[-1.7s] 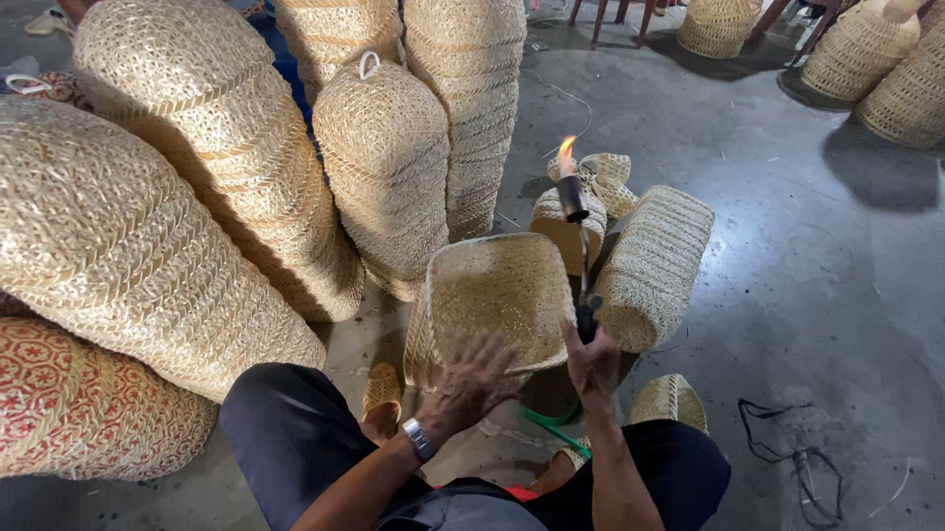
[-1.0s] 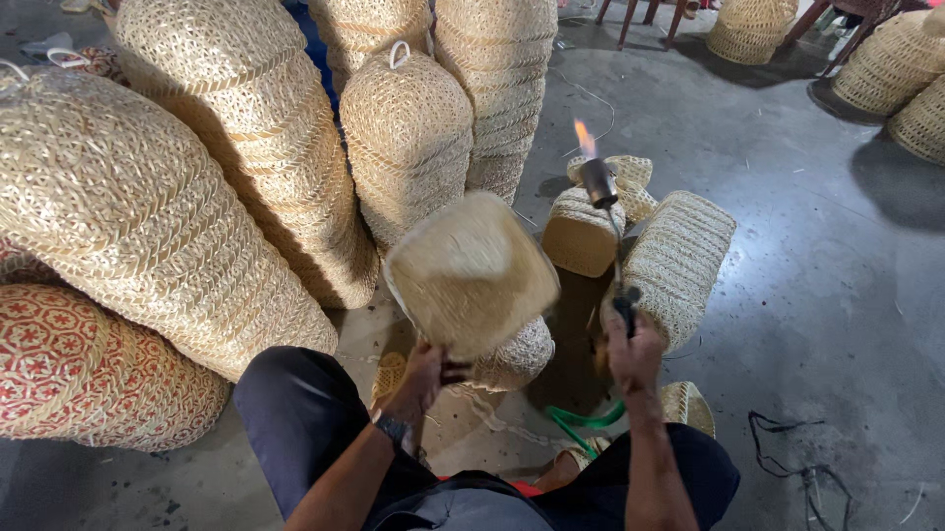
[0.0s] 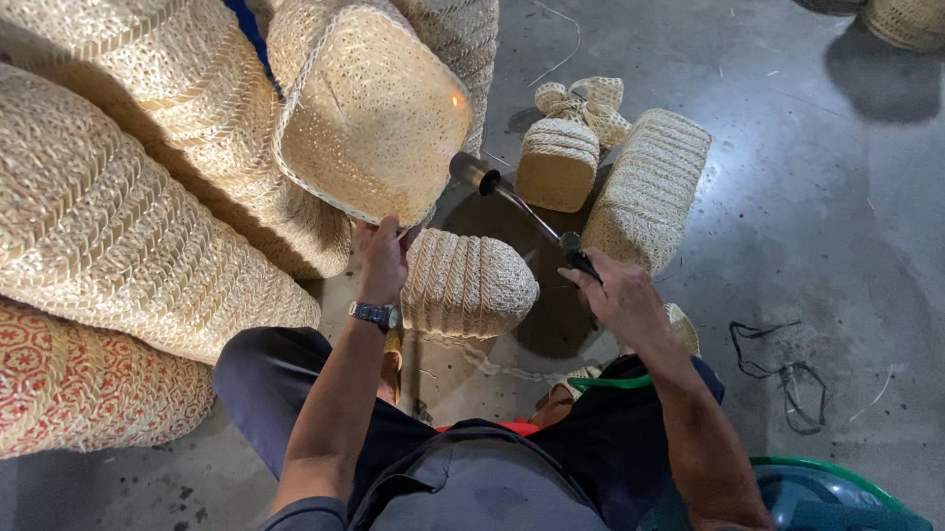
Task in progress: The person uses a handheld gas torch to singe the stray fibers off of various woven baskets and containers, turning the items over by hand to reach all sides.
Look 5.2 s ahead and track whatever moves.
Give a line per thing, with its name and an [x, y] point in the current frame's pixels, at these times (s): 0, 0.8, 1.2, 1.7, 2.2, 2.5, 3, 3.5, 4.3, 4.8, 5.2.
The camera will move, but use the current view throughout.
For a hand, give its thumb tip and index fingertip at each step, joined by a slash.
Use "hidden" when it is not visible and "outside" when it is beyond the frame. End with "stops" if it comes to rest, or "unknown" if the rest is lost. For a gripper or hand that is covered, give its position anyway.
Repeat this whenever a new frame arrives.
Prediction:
gas torch with green hose: [529, 214] [559, 174] [564, 163] [502, 163] [560, 163] [549, 223] [464, 211] [597, 162] [525, 196] [480, 252] [450, 237]
square woven basket with white loop: [374, 118] [408, 142] [425, 157] [457, 164] [444, 158] [424, 146] [458, 171] [484, 201] [505, 327] [451, 239] [417, 198]
left hand: [395, 216]/[380, 197] [391, 223]/[389, 208] [401, 230]/[400, 222] [426, 231]/[429, 226] [419, 227]/[414, 228] [409, 225]/[402, 223] [436, 245]/[439, 239] [478, 280]/[481, 284] [471, 272]/[457, 278] [408, 270]/[407, 263] [391, 258]/[380, 240]
right hand: [575, 272]/[585, 256] [598, 243]/[606, 225] [597, 230]/[607, 214] [547, 227]/[562, 223] [595, 233]/[605, 226] [590, 281]/[598, 273] [518, 272]/[523, 253] [553, 238]/[571, 250] [551, 272]/[567, 266] [524, 299]/[532, 295] [498, 287]/[512, 286]

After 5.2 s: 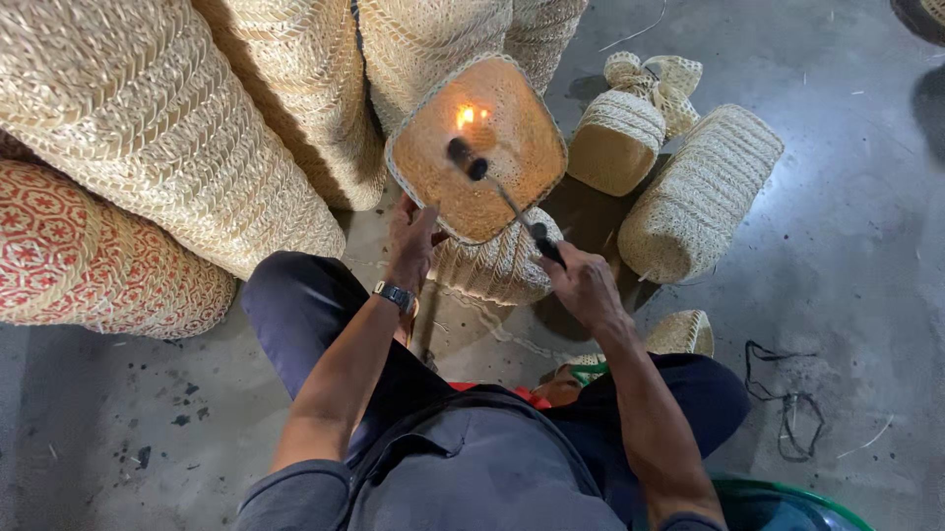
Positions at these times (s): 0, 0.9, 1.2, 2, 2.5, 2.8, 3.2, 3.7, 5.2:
gas torch with green hose: [505, 198] [503, 198] [542, 207] [530, 203] [582, 215] [581, 222] [598, 202] [577, 174] [686, 222]
square woven basket with white loop: [475, 149] [463, 121] [440, 102] [444, 103] [439, 105] [439, 112] [455, 135] [485, 167] [450, 227]
left hand: [436, 206]/[427, 185] [422, 191]/[404, 164] [409, 178]/[394, 154] [414, 185]/[397, 158] [395, 160]/[385, 141] [383, 136]/[386, 141] [391, 132]/[393, 140] [425, 151]/[414, 168] [477, 185]/[500, 172]
right hand: [543, 260]/[557, 262] [535, 252]/[555, 255] [567, 283]/[581, 283] [561, 264]/[573, 266] [605, 283]/[609, 275] [613, 284]/[622, 285] [621, 274]/[625, 275] [601, 247]/[603, 238] [680, 298]/[671, 317]

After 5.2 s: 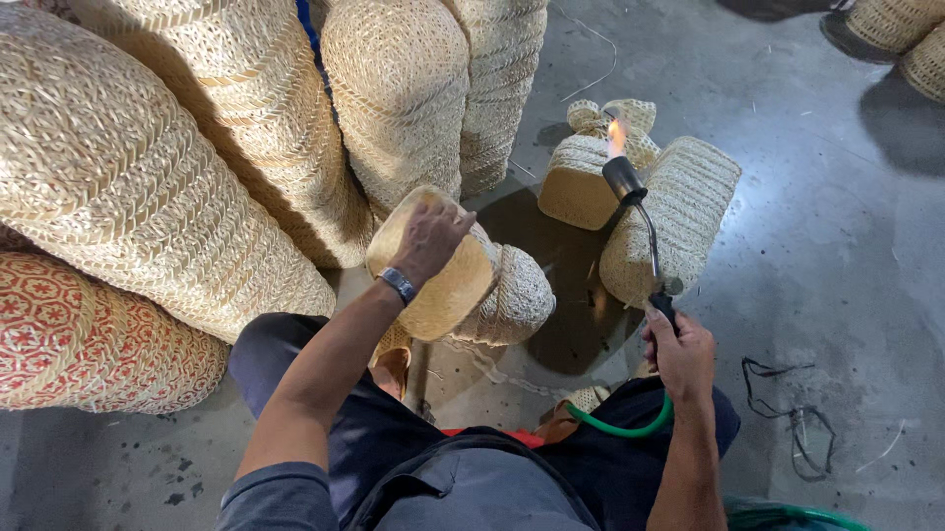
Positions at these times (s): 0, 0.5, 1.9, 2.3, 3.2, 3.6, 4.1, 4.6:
gas torch with green hose: [650, 239] [644, 238] [551, 217] [553, 219] [553, 234] [544, 232] [554, 204] [521, 220]
square woven basket with white loop: [431, 265] [474, 257] [395, 207] [382, 196] [352, 151] [368, 167] [388, 181] [408, 193]
left hand: [453, 223]/[473, 209] [458, 247]/[446, 210] [336, 175]/[331, 190] [296, 163]/[303, 182] [264, 176]/[300, 160] [278, 176]/[295, 182] [312, 180]/[321, 206] [348, 191]/[355, 208]
right hand: [655, 311]/[649, 330] [650, 309]/[645, 333] [600, 279]/[610, 305] [613, 282]/[620, 306] [607, 299]/[609, 323] [601, 296]/[607, 321] [598, 271]/[609, 299] [589, 279]/[584, 281]

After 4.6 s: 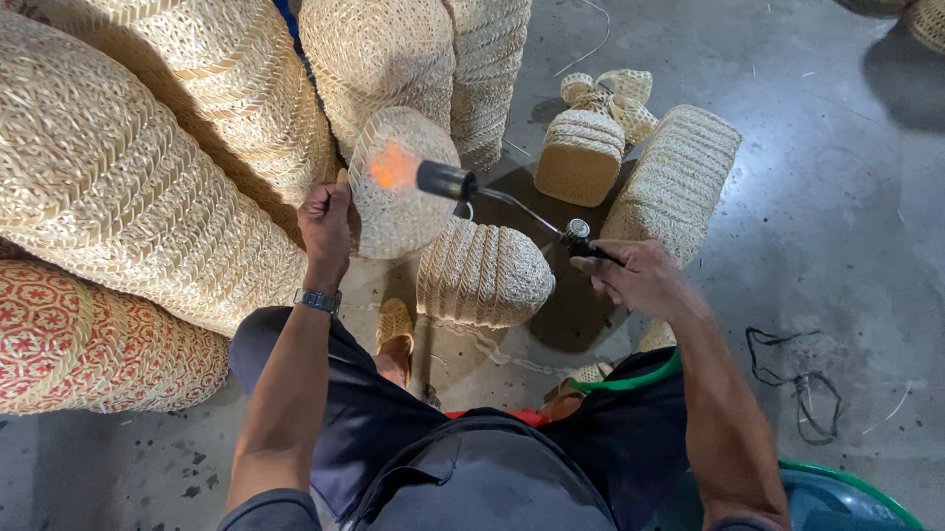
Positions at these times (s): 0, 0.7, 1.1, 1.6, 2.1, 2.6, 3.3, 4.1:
gas torch with green hose: [515, 205] [518, 223] [533, 201] [542, 209] [589, 208] [569, 216] [564, 167] [657, 161]
square woven basket with white loop: [402, 183] [381, 159] [376, 161] [370, 147] [375, 165] [385, 169] [418, 189] [408, 125]
left hand: [341, 184]/[349, 200] [327, 193]/[343, 182] [329, 205]/[347, 187] [313, 198]/[331, 177] [275, 156]/[296, 144] [304, 138]/[308, 163] [363, 179]/[378, 189] [338, 169]/[343, 162]
right hand: [586, 261]/[582, 263] [575, 286]/[574, 280] [584, 269]/[575, 258] [594, 283]/[594, 277] [657, 268]/[652, 285] [645, 265]/[646, 281] [632, 227]/[626, 232] [676, 231]/[671, 257]

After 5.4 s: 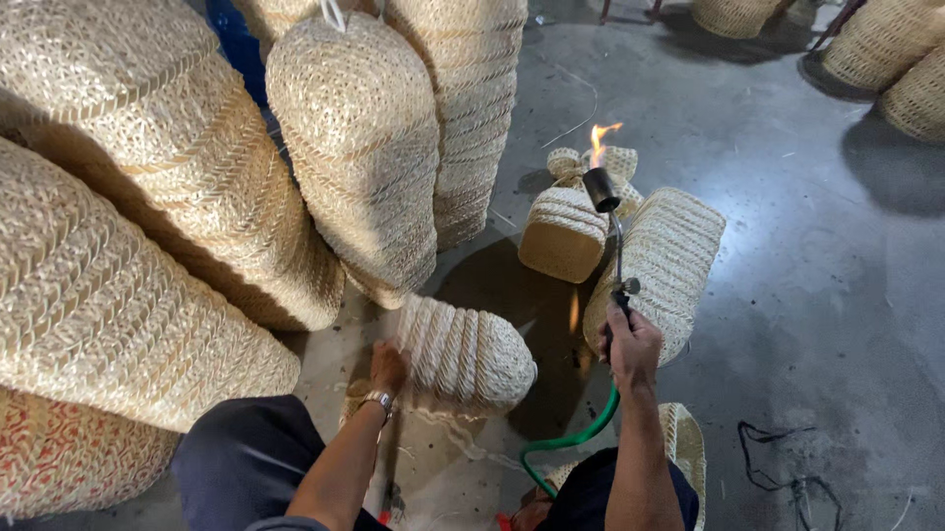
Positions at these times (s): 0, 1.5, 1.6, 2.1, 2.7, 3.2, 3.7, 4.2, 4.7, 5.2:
gas torch with green hose: [617, 243] [574, 337] [588, 335] [618, 306] [589, 305] [590, 277] [596, 257] [552, 350] [484, 375] [523, 338]
square woven basket: [405, 347] [478, 410] [487, 409] [481, 357] [486, 378] [425, 342] [397, 274] [377, 245] [354, 257] [368, 248]
short stack of nested woven baskets: [467, 357] [551, 391] [555, 392] [555, 429] [491, 424] [432, 418] stops
left hand: [417, 349]/[393, 332] [526, 383]/[521, 404] [525, 384]/[520, 404] [480, 446]/[485, 440] [420, 416]/[382, 378] [395, 418]/[388, 389] [376, 363]/[370, 334] [380, 327]/[384, 316] [371, 329]/[365, 313] [376, 330]/[372, 319]
right hand: [616, 304]/[606, 321] [536, 393]/[579, 390] [549, 391]/[592, 388] [586, 370]/[606, 388] [560, 392]/[583, 388] [589, 367]/[593, 369] [606, 337]/[621, 349] [572, 421]/[592, 404] [533, 447]/[546, 432] [565, 413]/[583, 402]

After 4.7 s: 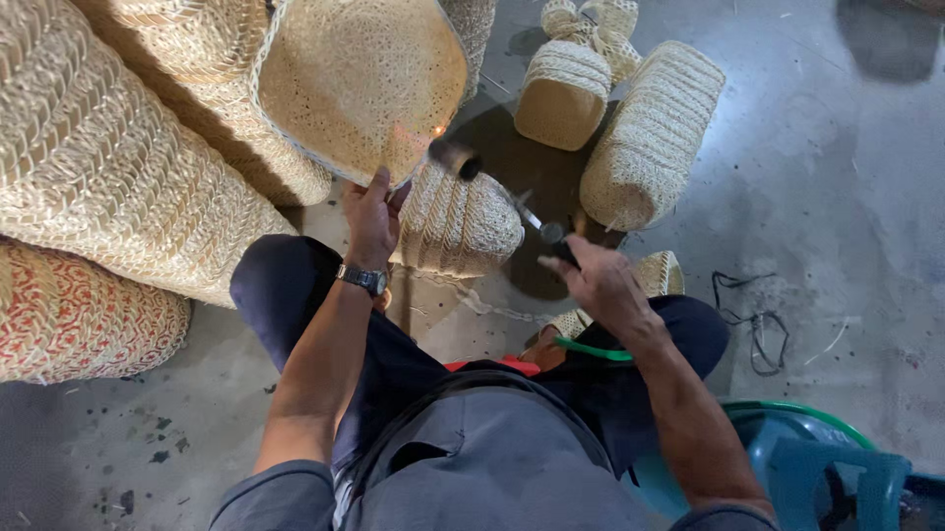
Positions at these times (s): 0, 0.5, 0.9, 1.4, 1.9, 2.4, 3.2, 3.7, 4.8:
gas torch with green hose: [505, 196] [545, 158] [547, 133] [554, 116] [492, 98] [492, 111] [583, 105] [631, 106] [511, 181]
square woven basket: [362, 86] [373, 83] [395, 94] [408, 101] [421, 113] [422, 115] [428, 123] [516, 223] [449, 155]
left hand: [381, 168]/[373, 152] [384, 175]/[379, 166] [392, 181]/[387, 170] [394, 179]/[398, 173] [401, 186]/[402, 182] [402, 189]/[402, 183] [426, 210]/[429, 205] [439, 265]/[407, 277] [409, 212]/[410, 201]
right hand: [551, 259]/[562, 249] [583, 227]/[598, 220] [582, 204]/[601, 201] [588, 189]/[607, 195] [529, 180]/[547, 167] [517, 190]/[534, 182] [530, 183]/[547, 198] [589, 196]/[605, 200] [551, 241]/[556, 236]

